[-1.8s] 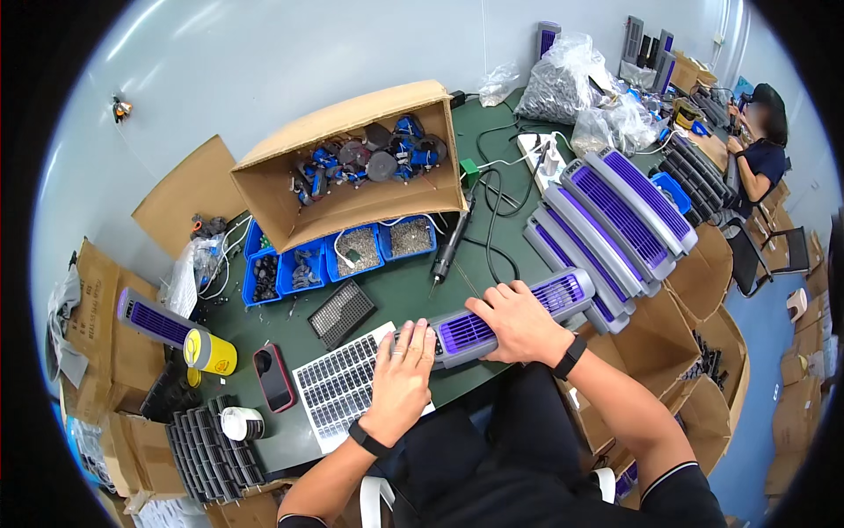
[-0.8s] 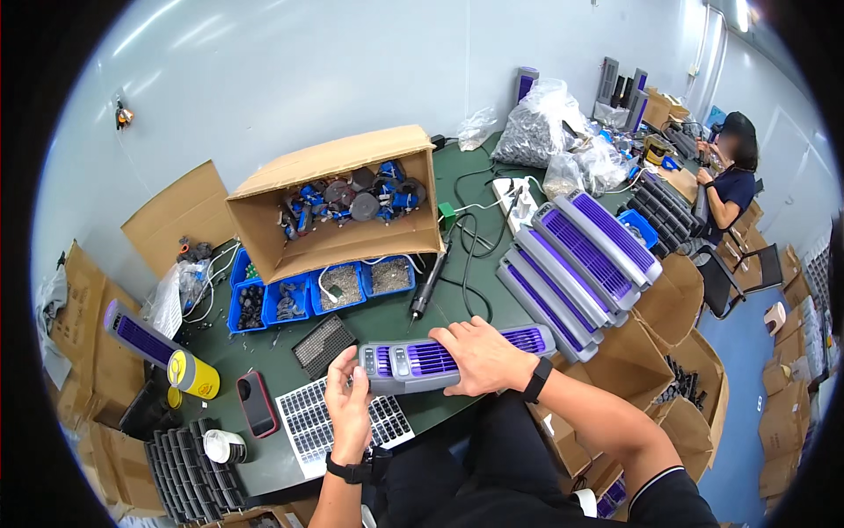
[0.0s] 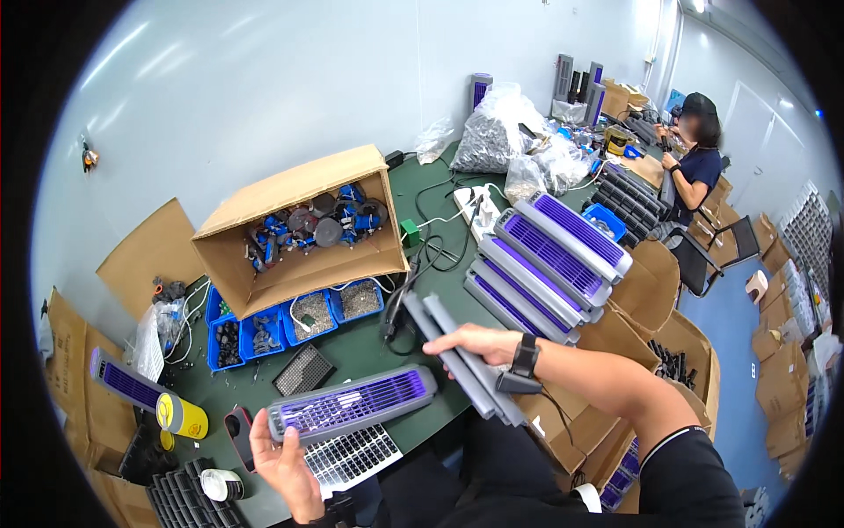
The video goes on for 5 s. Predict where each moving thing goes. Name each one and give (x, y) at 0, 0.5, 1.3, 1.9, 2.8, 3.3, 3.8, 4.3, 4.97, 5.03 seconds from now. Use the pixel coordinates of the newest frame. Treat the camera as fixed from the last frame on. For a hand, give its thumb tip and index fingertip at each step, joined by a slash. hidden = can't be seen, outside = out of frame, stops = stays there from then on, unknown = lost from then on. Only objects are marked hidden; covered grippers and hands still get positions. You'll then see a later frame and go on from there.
stack of gray and purple fan grille panels: (464, 359) (491, 325) (478, 334) stops
gray and purple fan grille panel: (352, 404) (383, 408) (412, 419) (514, 308) (502, 315) stops
white sheet of black stickers: (346, 449) (346, 449) (346, 449) (346, 449) (324, 446) (312, 452) (320, 441) (323, 446) (326, 439) (326, 439)
small black control stickers: hidden hidden hidden hidden hidden hidden (357, 420) (353, 417) (367, 474) (387, 479)
left hand: (293, 431)/(265, 410) (306, 425)/(279, 402) (336, 423)/(311, 396) (431, 431)/(416, 397) (382, 474)/(369, 452) (345, 428)/(341, 410) (353, 421)/(354, 409) (345, 419)/(346, 412) (352, 465)/(362, 460) (370, 473)/(378, 471)
right hand: (426, 350)/(430, 355) (466, 339)/(490, 285) (473, 392)/(471, 350) (532, 374)/(551, 318) (385, 420)/(395, 399) (362, 425)/(364, 432) (357, 428)/(362, 433) (350, 401)/(348, 417) (371, 397)/(368, 400) (407, 406)/(399, 404)

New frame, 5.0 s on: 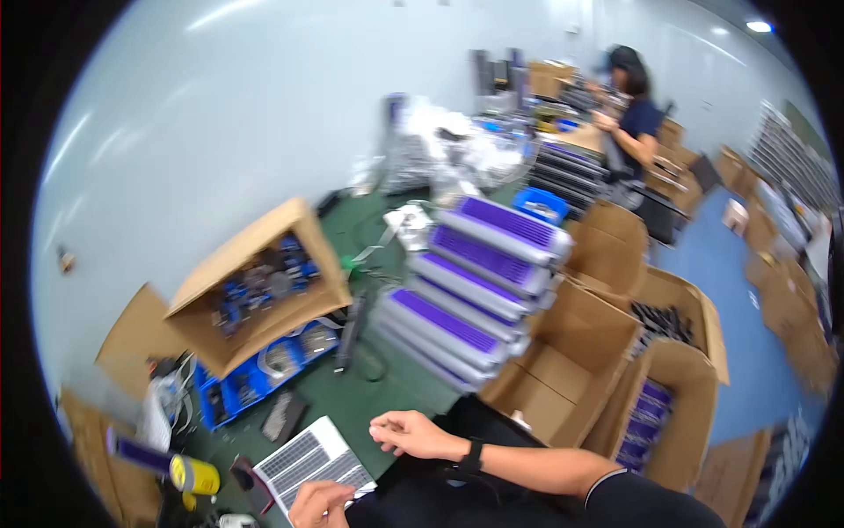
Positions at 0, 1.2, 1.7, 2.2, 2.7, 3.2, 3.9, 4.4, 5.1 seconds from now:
stack of gray and purple fan grille panels: hidden (606, 465) (606, 465) (602, 474) (610, 472) (610, 472) (604, 486) (659, 422) (460, 443)
small black control stickers: (358, 498) (587, 459) (582, 455) (580, 457) (567, 448) (564, 447) (564, 436) (565, 427) (391, 429)
left hand: (340, 495)/(346, 492) (579, 485)/(586, 459) (576, 481)/(580, 456) (573, 475)/(579, 456) (561, 463)/(565, 448) (557, 459)/(560, 450) (564, 458)/(565, 450) (560, 442)/(560, 427) (462, 459)/(388, 445)
right hand: (374, 430)/(371, 430) (601, 469)/(606, 457) (599, 461)/(614, 438) (588, 482)/(595, 463) (599, 493)/(602, 476) (600, 492)/(602, 477) (594, 497)/(599, 481) (664, 434)/(667, 417) (482, 443)/(471, 419)

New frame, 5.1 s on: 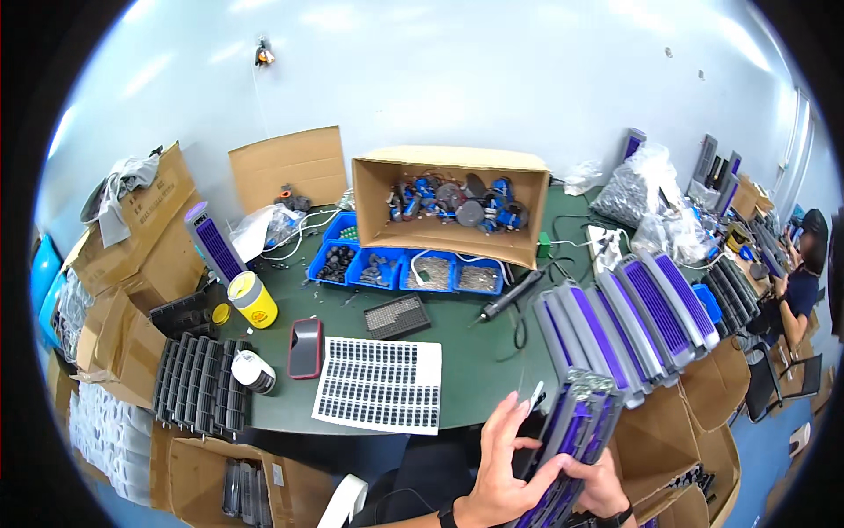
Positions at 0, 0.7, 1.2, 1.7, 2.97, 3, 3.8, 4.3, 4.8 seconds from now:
stack of gray and purple fan grille panels: (574, 442) (504, 390) (498, 365) (475, 316) (469, 367) (468, 367) (467, 374) stops
small black control stickers: (531, 392) (456, 377) (438, 362) (363, 369) (372, 349) (372, 348) (365, 353) (368, 343) (340, 358)
left hand: (558, 458)/(524, 403) (478, 425)/(449, 388) (459, 407)/(418, 367) (363, 397)/(332, 369) (394, 375)/(358, 345) (395, 375)/(358, 345) (375, 375)/(353, 342) (361, 367)/(364, 360) (330, 371)/(333, 366)
right hand: (561, 459)/(564, 435) (492, 442)/(500, 407) (489, 413)/(499, 382) (504, 374)/(500, 287) (466, 417)/(454, 349) (471, 416)/(457, 349) (466, 414)/(455, 358) stops

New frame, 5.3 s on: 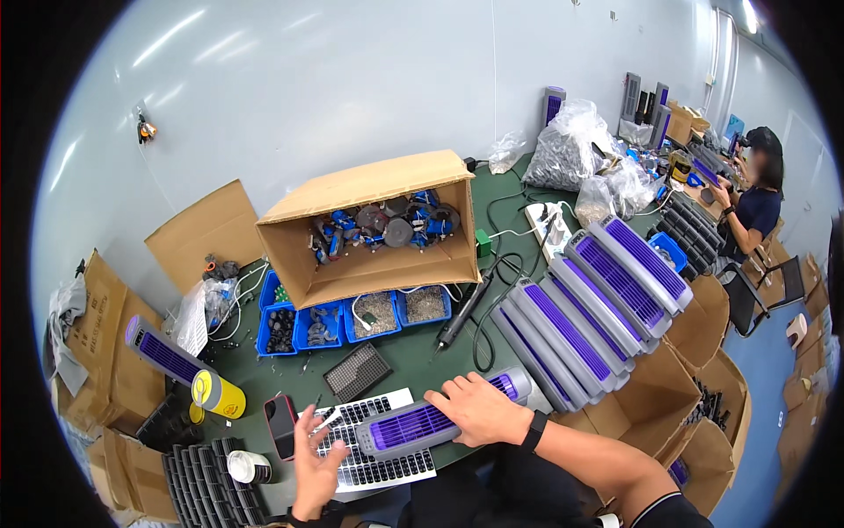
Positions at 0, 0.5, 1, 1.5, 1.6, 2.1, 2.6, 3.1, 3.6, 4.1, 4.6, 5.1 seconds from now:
stack of gray and purple fan grille panels: (443, 416) (456, 410) (454, 411) (457, 409) (458, 407) (459, 410) (459, 411) (459, 410) (478, 400) (478, 398) (478, 396) (477, 386)
small black control stickers: (327, 414) (336, 436) (274, 521) hidden hidden hidden hidden hidden hidden hidden hidden hidden
left hand: (343, 446)/(311, 408) (349, 472)/(325, 439) outside (366, 425)/(366, 424) (368, 422)/(371, 421) (370, 435)/(377, 430) (372, 438)/(381, 429) (381, 436)/(360, 391) (374, 429)/(381, 400) (380, 425)/(396, 397) (366, 417)/(358, 374) (372, 422)/(384, 376)
right hand: (460, 436)/(433, 396) (470, 434)/(444, 392) (465, 441)/(443, 393) (467, 436)/(445, 389) (469, 437)/(448, 388) (469, 438)/(447, 390) (468, 437)/(446, 390) (469, 438)/(447, 390) (493, 422)/(474, 377) (495, 420)/(474, 377) (496, 419)/(475, 377) (498, 406)/(479, 365)

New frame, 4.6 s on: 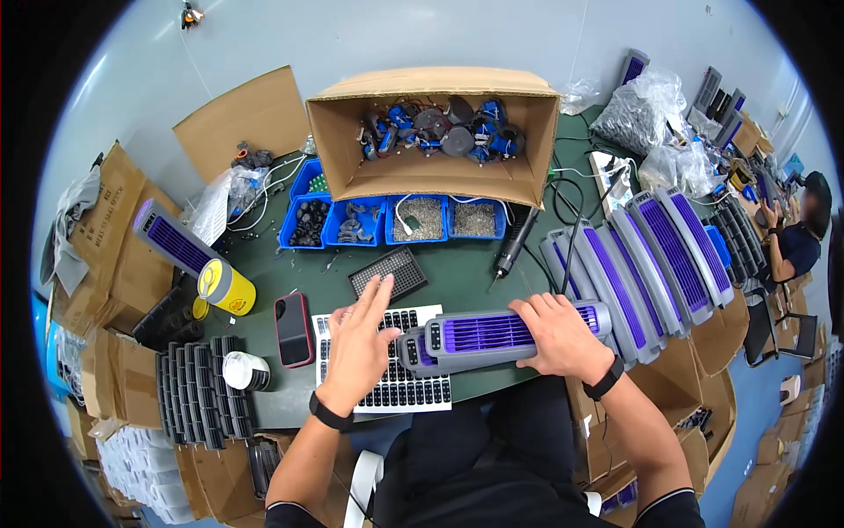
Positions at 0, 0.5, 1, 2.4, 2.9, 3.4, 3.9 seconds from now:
stack of gray and purple fan grille panels: (512, 331) (512, 320) (518, 321) (517, 319) (501, 322) (645, 277) (626, 271)
gray and purple fan grille panel: hidden (470, 357) (470, 357) (470, 357) (469, 357) (492, 339) (489, 337)
left hand: (388, 331)/(392, 280) (394, 337)/(419, 287) (400, 345)/(439, 298) (406, 351)/(419, 309) (383, 329)/(382, 313) (415, 334)/(403, 329) (406, 331)/(399, 324)
right hand: (523, 361)/(514, 309) (529, 346)/(520, 297) (529, 350)/(523, 300) (528, 350)/(522, 297) (513, 351)/(513, 298) (618, 304)/(651, 280) (595, 297)/(633, 263)

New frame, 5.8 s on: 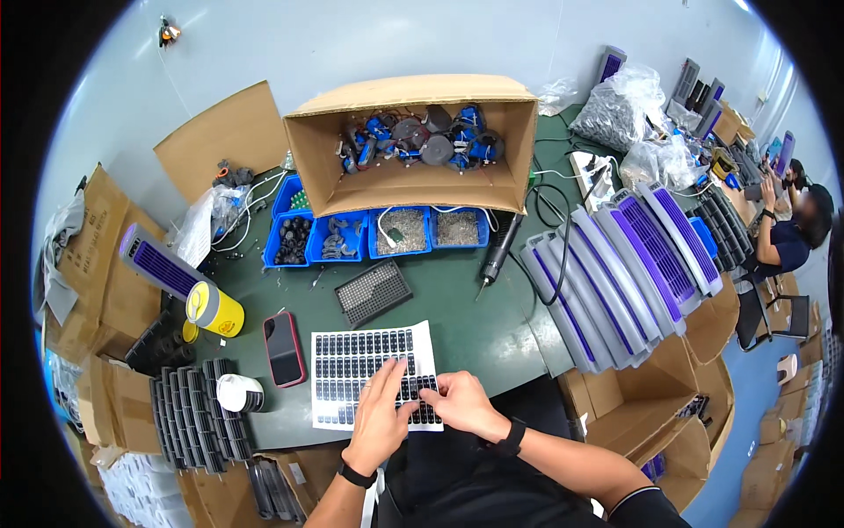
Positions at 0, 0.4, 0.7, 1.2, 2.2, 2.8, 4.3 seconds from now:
small black control stickers: (425, 388) (429, 382) (430, 383) (437, 380) (428, 388) (550, 459) hidden
left hand: (412, 405)/(405, 365) (410, 381)/(424, 362) (415, 375)/(420, 368) (424, 382)/(426, 379) (437, 422)/(426, 389) (531, 482)/(546, 466) (543, 460)/(551, 447)
right hand: (420, 392)/(429, 400) (423, 389)/(431, 386) (423, 390)/(429, 385) (429, 356)/(435, 370) (621, 431)/(613, 427) (632, 494)/(635, 499) (623, 462)/(638, 452)

